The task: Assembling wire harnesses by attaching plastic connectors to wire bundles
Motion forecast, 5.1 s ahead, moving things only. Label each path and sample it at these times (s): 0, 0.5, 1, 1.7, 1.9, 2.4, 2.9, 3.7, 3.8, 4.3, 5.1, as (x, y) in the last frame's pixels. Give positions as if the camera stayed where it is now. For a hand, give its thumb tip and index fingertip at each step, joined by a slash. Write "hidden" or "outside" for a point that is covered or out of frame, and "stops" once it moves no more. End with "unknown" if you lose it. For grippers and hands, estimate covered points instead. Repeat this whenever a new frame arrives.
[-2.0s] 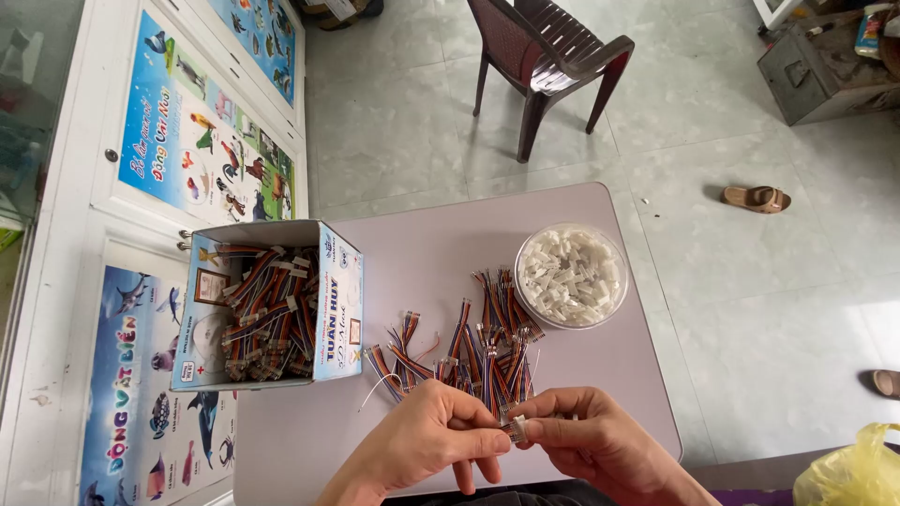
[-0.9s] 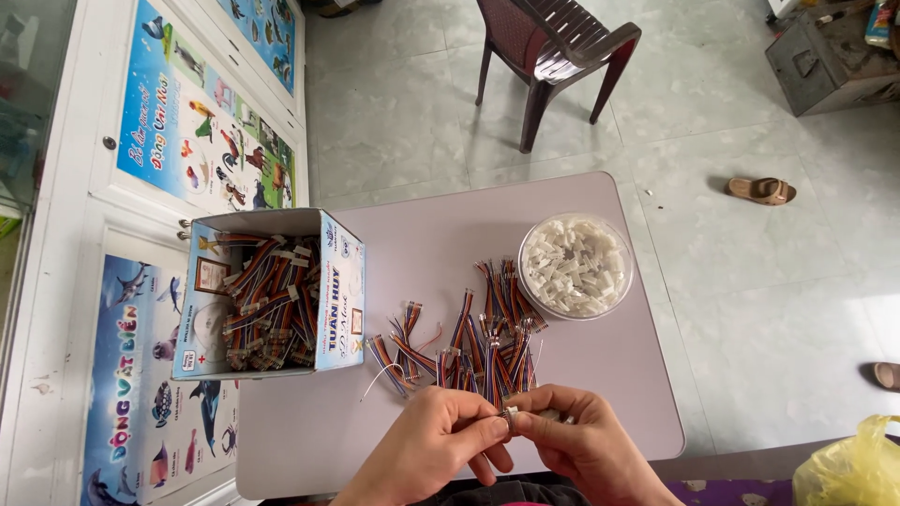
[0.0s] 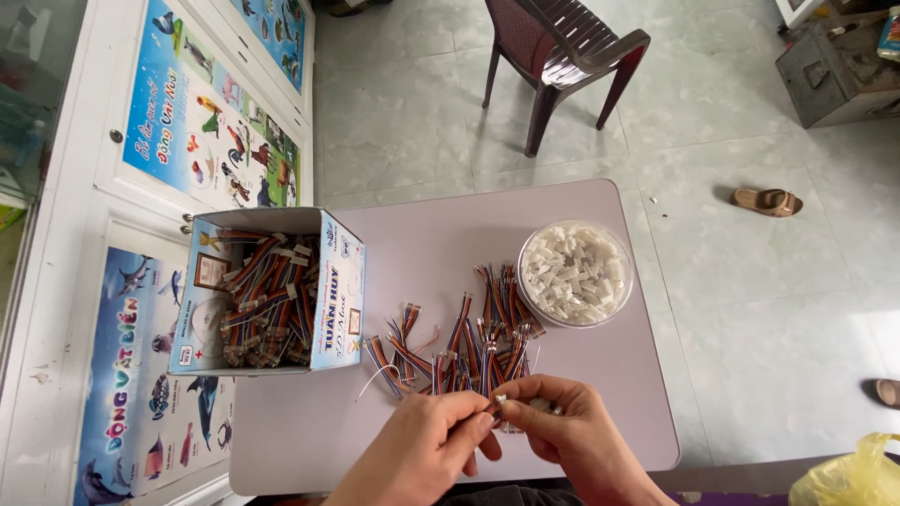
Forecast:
multicolored wire bundle: (485, 408) (482, 411) (491, 397) (494, 394) (341, 310) hidden hidden hidden hidden hidden hidden
multicolored wire bundle: hidden hidden hidden hidden (511, 386) (506, 385) (499, 383) (489, 381) (490, 378) (492, 361) (486, 453)
left hand: (491, 416)/(494, 442) (483, 416)/(471, 444) (495, 411)/(484, 401) (491, 403)/(489, 396) (357, 328)/(357, 328) (410, 329)/(391, 293) (501, 386)/(522, 389) (416, 287)/(363, 227) (393, 256)/(307, 186) (506, 386)/(522, 366) (508, 414)/(530, 428)
right hand: (503, 406)/(498, 402) (494, 411)/(491, 413) (514, 393)/(507, 392) (509, 393)/(502, 390) (542, 371)/(530, 403) (507, 402)/(520, 400) (513, 401)/(514, 408) (497, 411)/(500, 434) (505, 413)/(504, 429) (508, 396)/(519, 417) (502, 386)/(490, 410)

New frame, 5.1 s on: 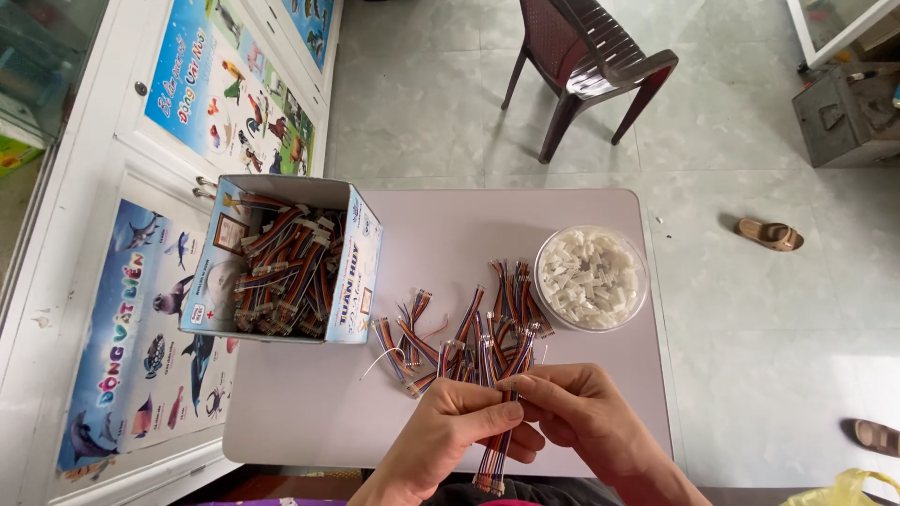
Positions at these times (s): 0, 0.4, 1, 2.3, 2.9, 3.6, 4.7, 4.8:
multicolored wire bundle: (498, 443) (495, 411) (505, 405) (500, 420) (503, 424) (495, 422) (486, 406) (487, 407)
white plastic connector: hidden hidden hidden (521, 421) (521, 427) (514, 425) (502, 407) (502, 406)
left hand: (525, 406)/(544, 423) (523, 398)/(522, 420) (518, 413)/(523, 439) (512, 431)/(505, 450) (514, 437)/(502, 456) (505, 437)/(497, 453) (495, 413)/(484, 445) (495, 411)/(489, 442)
right hand: (517, 380)/(501, 403) (522, 374)/(507, 393) (529, 389)/(516, 364) (528, 427)/(513, 412) (528, 430)/(514, 415) (517, 424)/(507, 421) (500, 411)/(495, 408) (497, 410)/(492, 412)

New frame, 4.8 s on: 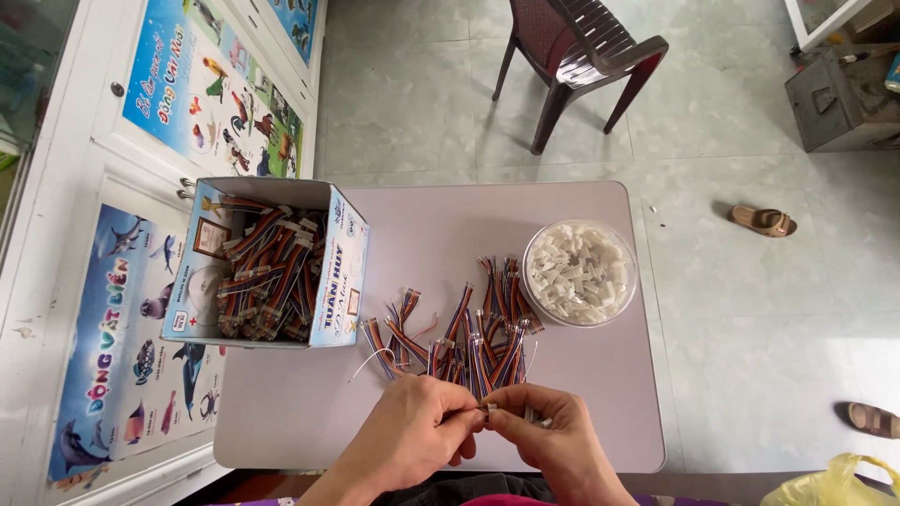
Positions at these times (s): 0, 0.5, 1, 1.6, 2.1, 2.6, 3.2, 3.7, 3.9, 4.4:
multicolored wire bundle: (460, 313) (460, 313) (450, 310) (476, 354) (492, 445) (492, 445) (510, 411) (492, 427) stops
handful of white plastic connectors: (537, 417) (558, 404) hidden hidden hidden hidden (570, 429) hidden hidden hidden
left hand: (482, 415)/(477, 446) (292, 267)/(276, 237) (444, 320)/(440, 339) (492, 356)/(502, 352) (523, 417)/(534, 431) (525, 405)/(535, 424) (519, 418)/(522, 446) (522, 434)/(520, 461) (522, 437)/(521, 458) (508, 433)/(505, 454)
right hand: (486, 413)/(482, 414) (550, 354)/(526, 371) (512, 380)/(494, 379) (485, 395)/(494, 417) (512, 379)/(497, 402) (519, 379)/(502, 400) (537, 405)/(513, 384) (518, 413)/(503, 407) stops

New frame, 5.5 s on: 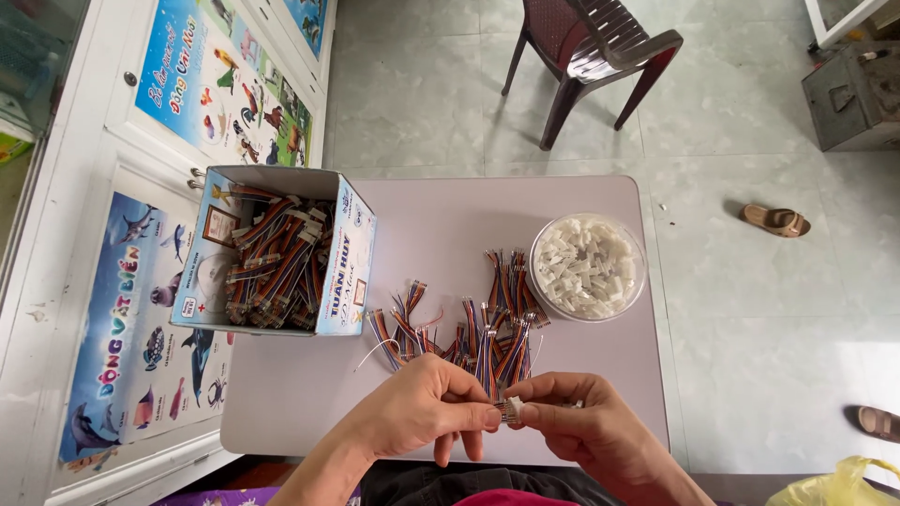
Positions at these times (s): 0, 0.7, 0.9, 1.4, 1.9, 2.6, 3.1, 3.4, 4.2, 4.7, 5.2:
multicolored wire bundle: (492, 410) (485, 420) (480, 418) (474, 409) (467, 404) hidden hidden hidden hidden hidden hidden
multicolored wire bundle: hidden hidden hidden hidden hidden (483, 362) (480, 365) (482, 374) (491, 387) (503, 449) (486, 387)
white plastic connector: (513, 409) (506, 421) (502, 418) (494, 403) (482, 402) hidden hidden hidden hidden hidden hidden
handful of white plastic connectors: (571, 405) (557, 414) (552, 416) (548, 412) (533, 415) hidden hidden hidden hidden hidden (547, 405)
left hand: (503, 419)/(490, 438) (494, 435)/(491, 447) (495, 431)/(484, 445) (481, 421)/(482, 440) (470, 408)/(460, 440) (456, 344)/(450, 353) (474, 385)/(464, 400) (480, 371)/(501, 378) (491, 358)/(511, 353) (536, 420)/(548, 435) (499, 379)/(509, 398)
right hand: (515, 411)/(502, 401) (506, 424)/(497, 412) (499, 417)/(494, 412) (494, 408)/(489, 404) (480, 408)/(477, 404) (484, 396)/(509, 385) (488, 395)/(507, 389) (497, 395)/(512, 404) (500, 428)/(480, 442) (509, 383)/(512, 414) (532, 385)/(514, 375)

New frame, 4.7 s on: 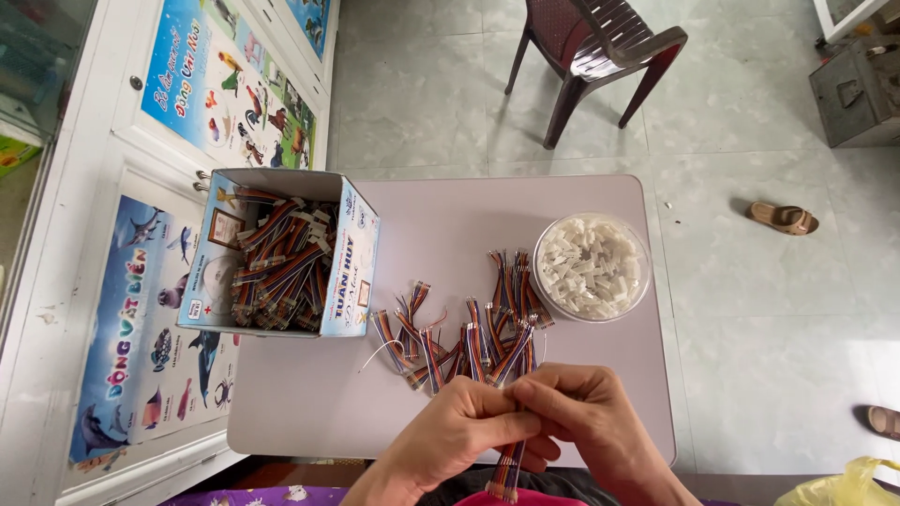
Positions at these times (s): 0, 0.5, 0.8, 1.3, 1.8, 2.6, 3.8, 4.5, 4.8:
multicolored wire bundle: (510, 453) (494, 389) (499, 394) (511, 426) (509, 421) (507, 416) (490, 404) (478, 399) (484, 386)
white plastic connector: hidden hidden (525, 381) (528, 413) (530, 418) (527, 418) (509, 403) (498, 396) (506, 387)
handful of white plastic connectors: hidden (554, 407) (561, 419) (561, 438) hidden hidden (554, 411) (543, 408) hidden
left hand: (543, 423)/(556, 437) (506, 382)/(516, 400) (511, 400)/(521, 413) (532, 435)/(537, 450) (520, 432)/(517, 453) (519, 433)/(510, 451) (495, 411)/(486, 439) (485, 397)/(478, 408) (484, 391)/(475, 392)
right hand: (516, 385)/(519, 417) (539, 387)/(521, 377) (531, 384)/(507, 377) (530, 410)/(518, 408) (533, 422)/(518, 409) (531, 420)/(518, 409) (509, 404)/(502, 403) (498, 402)/(491, 398) (509, 393)/(503, 385)

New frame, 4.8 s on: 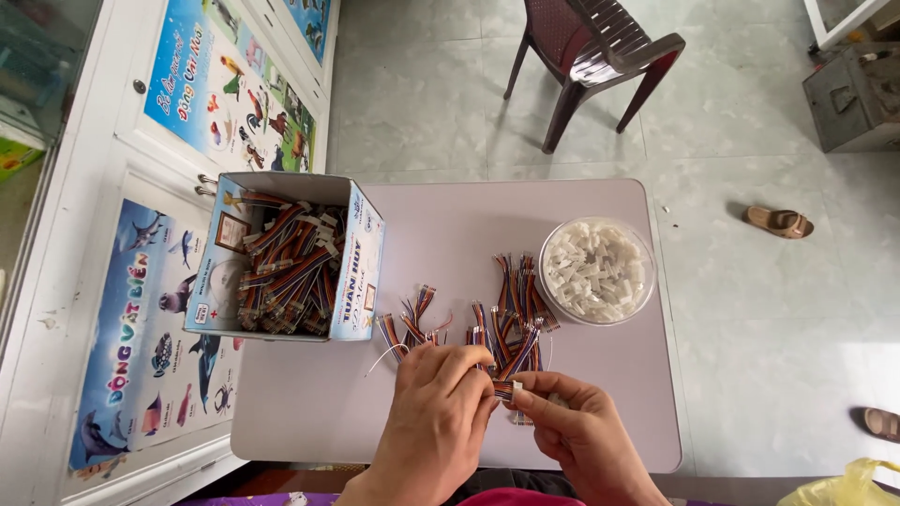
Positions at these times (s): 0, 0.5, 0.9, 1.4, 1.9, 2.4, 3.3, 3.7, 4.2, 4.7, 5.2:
multicolored wire bundle: (481, 357) (481, 357) (481, 357) (476, 369) (485, 366) (493, 372) (513, 440) (509, 440) (507, 437) stops
left hand: (495, 395)/(486, 396) (493, 404)/(488, 389) (365, 285)/(362, 270) (469, 377)/(470, 383) (488, 363)/(495, 361) (494, 361)/(507, 348) (537, 413)/(549, 424) (533, 408)/(545, 420) (537, 402)/(544, 428) (533, 407)/(528, 437) (537, 409)/(536, 438)
right hand: (518, 397)/(512, 389) (506, 395)/(499, 393) (506, 387)/(499, 387) (487, 382)/(491, 388) (507, 377)/(528, 434) (510, 406)/(497, 418) (519, 385)/(506, 395) (516, 381)/(505, 399) (516, 384)/(516, 400) (522, 389)/(510, 398) (522, 386)/(522, 401)

